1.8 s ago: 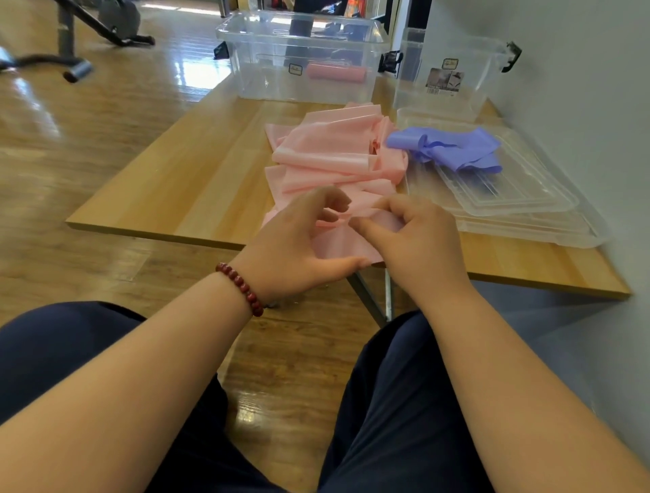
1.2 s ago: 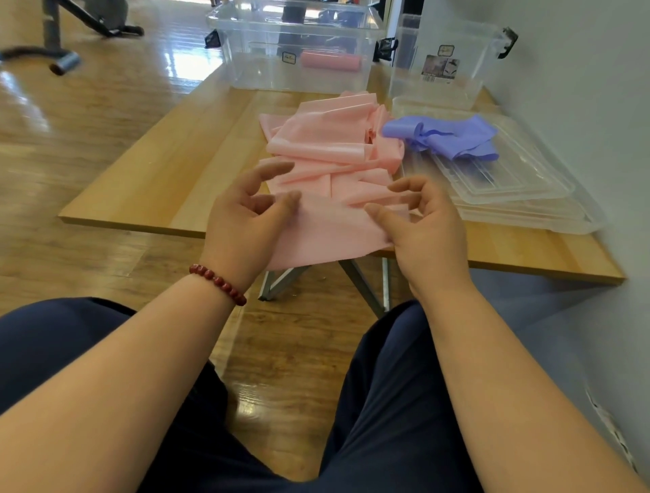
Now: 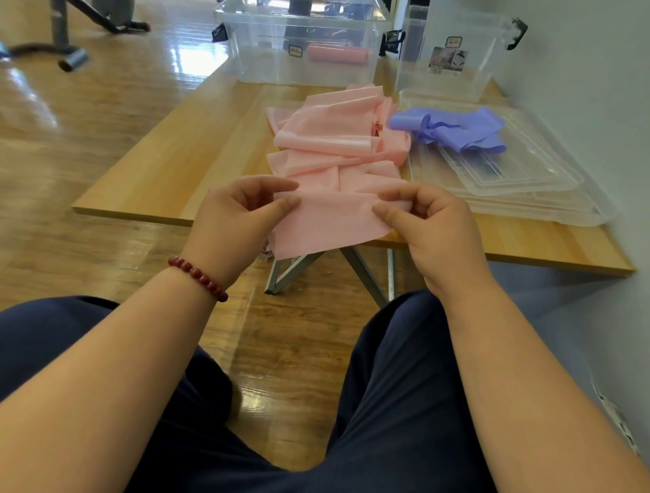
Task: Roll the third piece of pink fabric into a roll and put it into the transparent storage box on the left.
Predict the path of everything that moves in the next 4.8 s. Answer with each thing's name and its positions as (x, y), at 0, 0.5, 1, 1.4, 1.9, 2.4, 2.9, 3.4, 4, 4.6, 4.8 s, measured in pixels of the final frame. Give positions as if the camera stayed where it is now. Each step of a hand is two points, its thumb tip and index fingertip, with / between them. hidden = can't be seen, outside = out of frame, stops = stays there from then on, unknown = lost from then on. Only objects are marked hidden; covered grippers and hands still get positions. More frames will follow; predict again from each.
pink fabric strip: (333, 217) (332, 207) (335, 155) (339, 162) (329, 165) (327, 170) (332, 165) (330, 161) (321, 151) stops
left hand: (297, 192)/(299, 184) (291, 173)/(294, 181) (298, 108)/(302, 119) (299, 127)/(303, 123) (289, 134)/(291, 133) (285, 134)/(285, 131) (286, 132)/(291, 129) (289, 135)/(289, 123) (268, 113)/(274, 107) (273, 120)/(274, 111) (270, 116)/(275, 104)
right hand: (375, 203)/(376, 191) (375, 185)/(370, 182) (380, 129)/(378, 119) (387, 131)/(385, 129) (369, 136)/(373, 138) (374, 143)/(374, 143) (378, 141)/(383, 136) (386, 131)/(385, 135) (380, 125)/(375, 119) (379, 106)/(375, 112) (371, 104)/(371, 106)

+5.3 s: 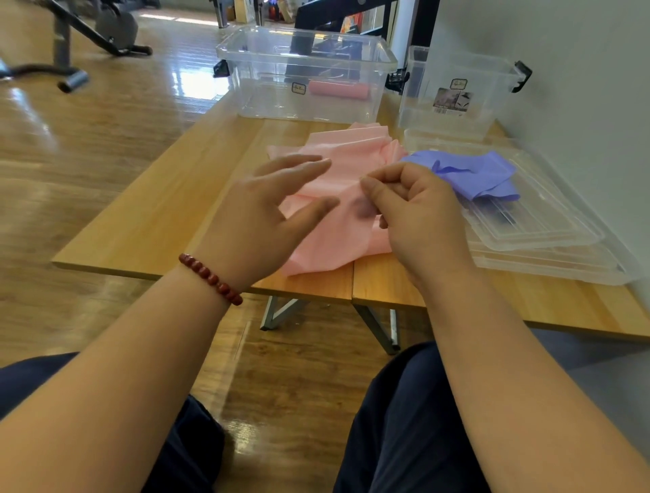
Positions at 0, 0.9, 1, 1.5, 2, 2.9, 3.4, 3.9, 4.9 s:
pink fabric strip: (340, 226) (331, 217) (324, 222) (346, 209) (411, 136) outside (539, 87) (481, 146) (448, 88)
left hand: (336, 194)/(329, 153) (264, 167)/(271, 174) (274, 168)/(280, 173) (346, 160)/(355, 159) (384, 49)/(388, 38) outside outside outside outside
right hand: (365, 176)/(363, 177) (428, 209)/(418, 199) (420, 213)/(412, 195) (358, 170)/(363, 146) (494, 50)/(499, 39) outside outside outside outside

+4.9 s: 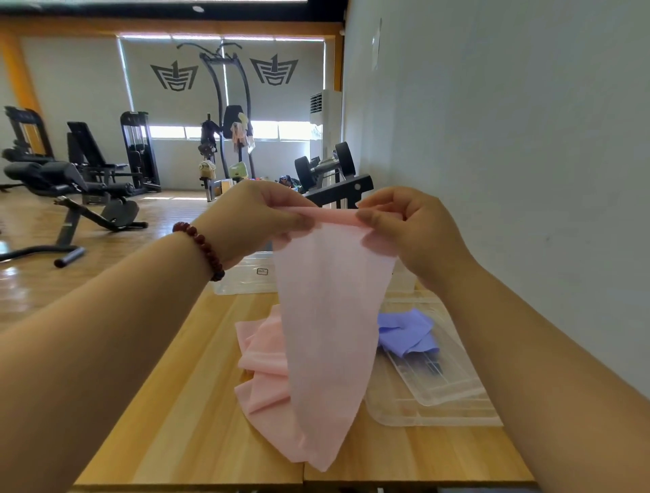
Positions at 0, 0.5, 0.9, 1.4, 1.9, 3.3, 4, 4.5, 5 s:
pink fabric strip: (330, 320) (318, 342) (302, 360) (305, 381) (302, 389) (305, 397) stops
left hand: (313, 221)/(320, 213) (288, 248)/(306, 239) (270, 286)/(291, 282) (276, 319)/(279, 311) (261, 325)/(272, 320) (263, 347)/(277, 341) (267, 342)/(276, 336) stops
right hand: (356, 211)/(358, 206) (354, 242)/(348, 242) (345, 274)/(338, 271) (341, 311)/(336, 300) (336, 317)/(327, 316) (343, 337)/(334, 333) (341, 334)/(336, 332) (335, 340)/(336, 330) (341, 341)/(334, 339)

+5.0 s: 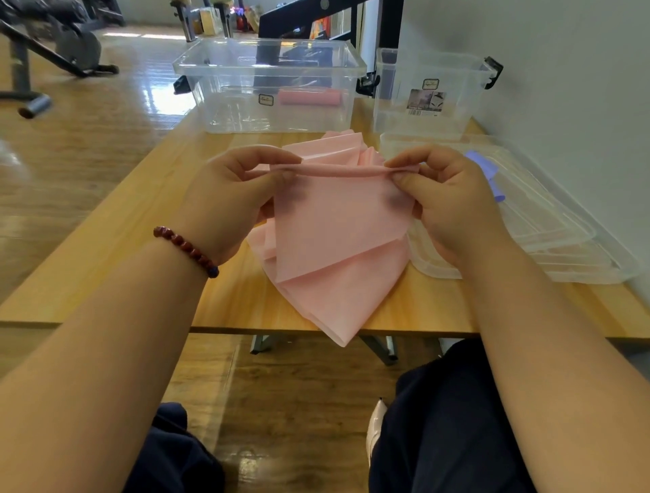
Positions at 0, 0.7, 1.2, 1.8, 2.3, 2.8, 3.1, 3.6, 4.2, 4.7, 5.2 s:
left hand: (288, 173)/(299, 164) (290, 185)/(303, 170) (286, 189)/(305, 183) (286, 185)/(303, 174) (281, 186)/(297, 164) (303, 183)/(305, 174) (298, 181)/(304, 175) (301, 185)/(313, 177) (300, 179)/(310, 168) (301, 183)/(307, 170) (295, 178)/(312, 167)
right hand: (392, 174)/(387, 166) (382, 177)/(380, 173) (379, 177)/(385, 162) (381, 180)/(383, 170) (388, 167)/(386, 157) (388, 168)/(389, 158) (392, 171)/(394, 163) (391, 170)/(395, 166) (393, 178)/(393, 168) (387, 176)/(392, 166) (395, 174)/(395, 165)

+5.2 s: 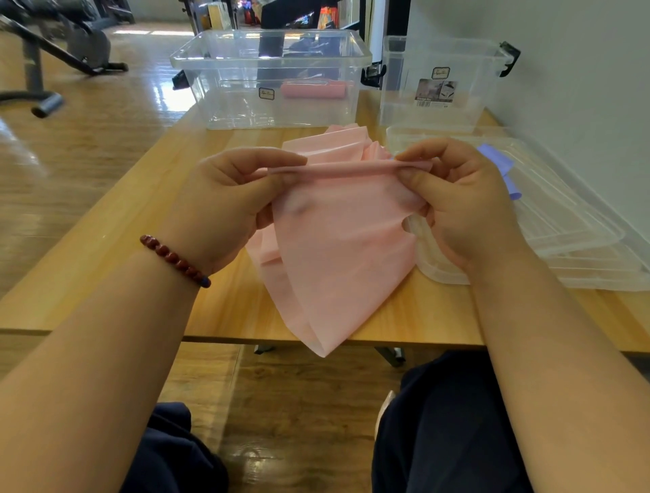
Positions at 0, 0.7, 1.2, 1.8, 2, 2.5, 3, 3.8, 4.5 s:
pink fabric strip: (339, 236) (338, 237) (338, 235) (337, 231) (337, 231) (336, 228) (335, 226) stops
left hand: (289, 176)/(307, 164) (297, 182)/(300, 160) (297, 184)/(303, 171) (289, 175)/(303, 162) (285, 186)/(304, 166) (292, 181)/(304, 162) (298, 185)/(306, 164) stops
right hand: (399, 171)/(398, 161) (391, 172)/(390, 164) (391, 171)/(391, 166) (394, 173)/(391, 161) (402, 178)/(390, 160) (387, 179)/(389, 167) (396, 177)/(388, 165) (390, 176)/(389, 157) (377, 178)/(384, 163)

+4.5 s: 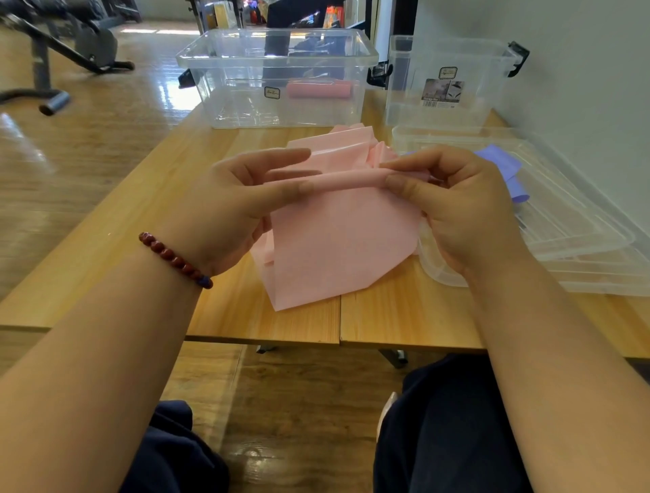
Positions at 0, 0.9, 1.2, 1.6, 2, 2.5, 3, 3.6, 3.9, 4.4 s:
pink fabric strip: (340, 224) (341, 217) (339, 217) (338, 214) (337, 213) (336, 209) (334, 207) (333, 209) (334, 207) (333, 203)
left hand: (308, 187)/(313, 160) (312, 183)/(320, 167) (316, 191)/(324, 178) (318, 189)/(324, 170) (324, 187)/(328, 167) (310, 194)/(321, 176) (311, 185)/(318, 171) (312, 186)/(317, 175) (313, 189)/(315, 167) (317, 187)/(325, 174)
right hand: (384, 178)/(391, 163) (381, 182)/(385, 163) (380, 189)/(383, 169) (367, 193)/(375, 154) (371, 193)/(374, 157) (380, 186)/(375, 168) (373, 188)/(375, 166) (372, 192)/(372, 177) (373, 191)/(375, 176) (367, 202)/(369, 170)

